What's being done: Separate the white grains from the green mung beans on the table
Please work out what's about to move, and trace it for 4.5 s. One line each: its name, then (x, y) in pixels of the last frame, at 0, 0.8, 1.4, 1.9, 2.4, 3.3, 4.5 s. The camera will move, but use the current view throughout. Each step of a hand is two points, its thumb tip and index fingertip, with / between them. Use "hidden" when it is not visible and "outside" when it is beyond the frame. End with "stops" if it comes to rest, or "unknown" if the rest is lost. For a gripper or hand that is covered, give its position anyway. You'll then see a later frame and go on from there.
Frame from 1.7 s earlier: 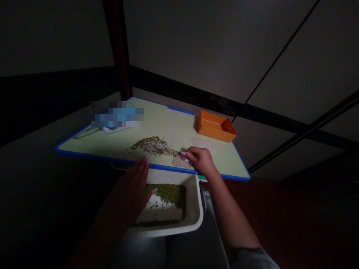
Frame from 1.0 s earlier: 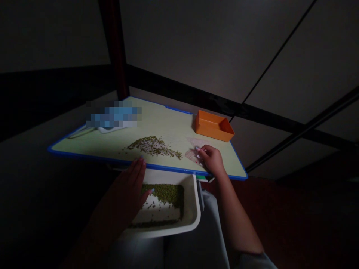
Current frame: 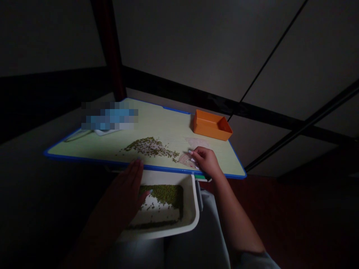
clear pink plastic protractor: (188, 159) (187, 159) (187, 161) (188, 162) (197, 149) (190, 153) (187, 156)
right hand: (191, 152)/(193, 158) (192, 152)/(193, 158) (192, 154)/(193, 160) (196, 155)/(197, 161) (202, 144)/(204, 147) (196, 146)/(198, 150) (190, 149)/(193, 155)

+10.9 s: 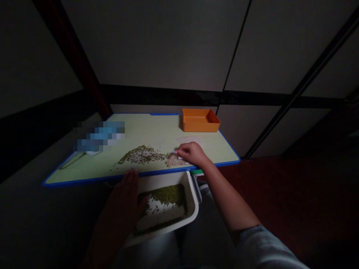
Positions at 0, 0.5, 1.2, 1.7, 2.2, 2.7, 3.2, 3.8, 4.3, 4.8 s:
clear pink plastic protractor: (175, 160) (174, 161) (175, 163) (173, 161) (174, 161) (171, 163) (173, 163) (182, 154) (183, 155) (177, 157)
right hand: (174, 152)/(180, 157) (173, 153)/(179, 158) (173, 155)/(180, 159) (174, 153)/(178, 158) (172, 153)/(178, 158) (170, 155)/(176, 159) (174, 154)/(179, 159) (183, 145)/(188, 153) (185, 146)/(189, 153) (179, 150)/(183, 156)

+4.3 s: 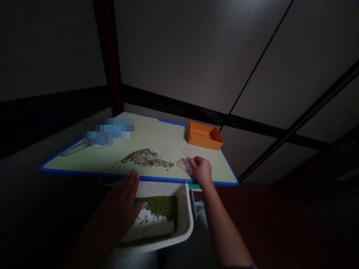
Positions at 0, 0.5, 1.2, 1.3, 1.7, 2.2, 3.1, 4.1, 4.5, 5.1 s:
clear pink plastic protractor: (185, 166) (179, 168) (185, 164) (185, 164) (183, 163) (188, 156) (181, 158) (183, 161) (182, 164) (182, 167)
right hand: (189, 158)/(190, 165) (183, 160)/(184, 167) (190, 157)/(191, 165) (191, 156)/(191, 166) (187, 157)/(190, 163) (192, 152)/(196, 155) (184, 152)/(188, 156) (184, 155)/(189, 162) (183, 158)/(187, 164) (183, 160)/(189, 167)

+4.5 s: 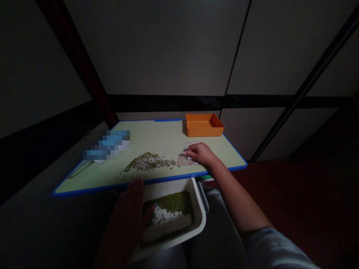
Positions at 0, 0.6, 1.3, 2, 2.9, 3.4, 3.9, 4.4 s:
clear pink plastic protractor: (185, 159) (185, 162) (184, 162) (184, 165) (183, 165) (182, 168) (184, 160) (188, 152)
right hand: (184, 153)/(191, 158) (184, 156)/(192, 160) (184, 155)/(192, 161) (183, 158)/(191, 162) (183, 158)/(191, 162) (181, 161)/(189, 165) (184, 153)/(190, 160) (191, 144)/(195, 151)

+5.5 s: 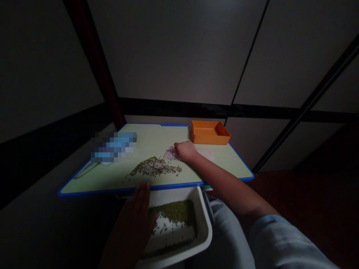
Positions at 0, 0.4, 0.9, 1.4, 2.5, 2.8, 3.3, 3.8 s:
clear pink plastic protractor: (171, 155) (176, 160) (179, 164) (182, 164) (181, 169) (182, 170) (193, 167) (189, 169)
right hand: (172, 149)/(178, 149) (177, 155)/(181, 155) (180, 157)/(185, 159) (184, 157)/(189, 159) (181, 163)/(188, 166) (183, 162)/(190, 167) (192, 160)/(199, 165) (188, 163)/(195, 168)

